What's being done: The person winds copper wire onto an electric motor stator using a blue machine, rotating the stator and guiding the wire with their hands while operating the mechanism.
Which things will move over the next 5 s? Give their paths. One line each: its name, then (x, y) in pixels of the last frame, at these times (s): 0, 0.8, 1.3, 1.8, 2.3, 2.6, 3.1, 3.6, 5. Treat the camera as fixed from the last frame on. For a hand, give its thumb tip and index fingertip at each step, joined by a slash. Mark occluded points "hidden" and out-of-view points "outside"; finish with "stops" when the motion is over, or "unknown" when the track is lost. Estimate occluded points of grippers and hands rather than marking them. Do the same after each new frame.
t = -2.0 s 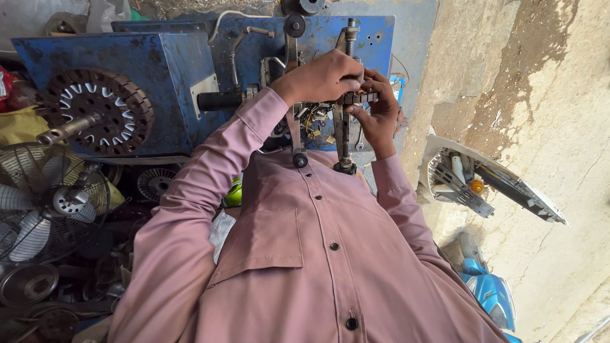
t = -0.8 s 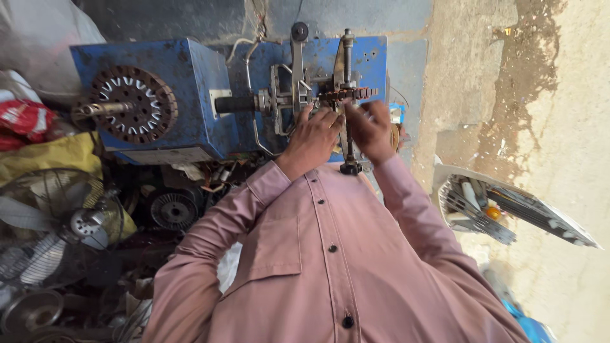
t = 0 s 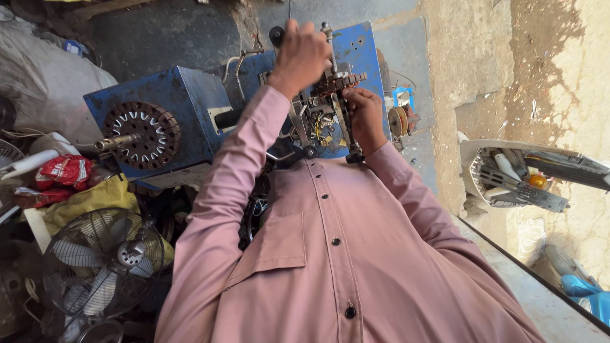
thin copper wire: (335, 72) (311, 31) (303, 28) (332, 37) (348, 25) (332, 36) (341, 47) (357, 46) (346, 57)
left hand: (329, 62)/(316, 58) (311, 29)/(304, 17) (298, 23)/(297, 10) (332, 41)/(321, 40) (340, 29)/(334, 31) (330, 18)/(322, 20) (331, 48)/(324, 51) (361, 40)/(363, 23) (346, 70)/(341, 73)
right hand: (346, 94)/(346, 96) (315, 27)/(312, 36) (306, 31)/(321, 40) outside/(345, 14) (357, 10)/(350, 5) (340, 44)/(341, 58) (354, 30)/(354, 37) (347, 52)/(344, 44) (347, 37)/(349, 47)

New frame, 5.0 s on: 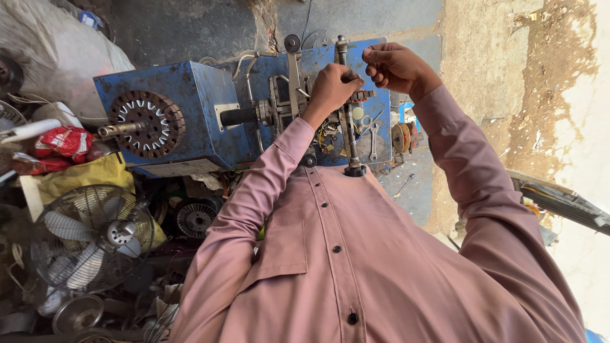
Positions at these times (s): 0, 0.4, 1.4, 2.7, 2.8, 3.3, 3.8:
thin copper wire: (364, 71) (368, 75) (341, 67) (336, 70) (343, 68) (365, 79) (370, 77)
left hand: (362, 83)/(357, 85) (363, 80)/(360, 84) (334, 73)/(333, 72) (336, 76)/(334, 75) (339, 78)/(336, 77) (364, 91)/(359, 90) (365, 88)/(358, 91)
right hand: (367, 51)/(369, 61) (376, 73)/(381, 78) (354, 54)/(341, 57) (342, 65)/(351, 81) (349, 55)/(353, 84) (372, 73)/(363, 68) (383, 61)/(378, 90)

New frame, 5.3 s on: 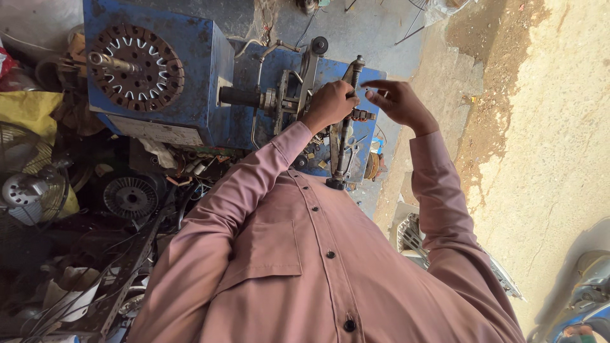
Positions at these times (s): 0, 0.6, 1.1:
thin copper wire: (362, 94) (357, 103) (340, 109)
left hand: (358, 101)/(350, 100) (349, 94)/(348, 95) (348, 98)/(347, 83)
right hand: (366, 96)/(364, 92) (363, 100)/(382, 100) (338, 118)/(345, 128)

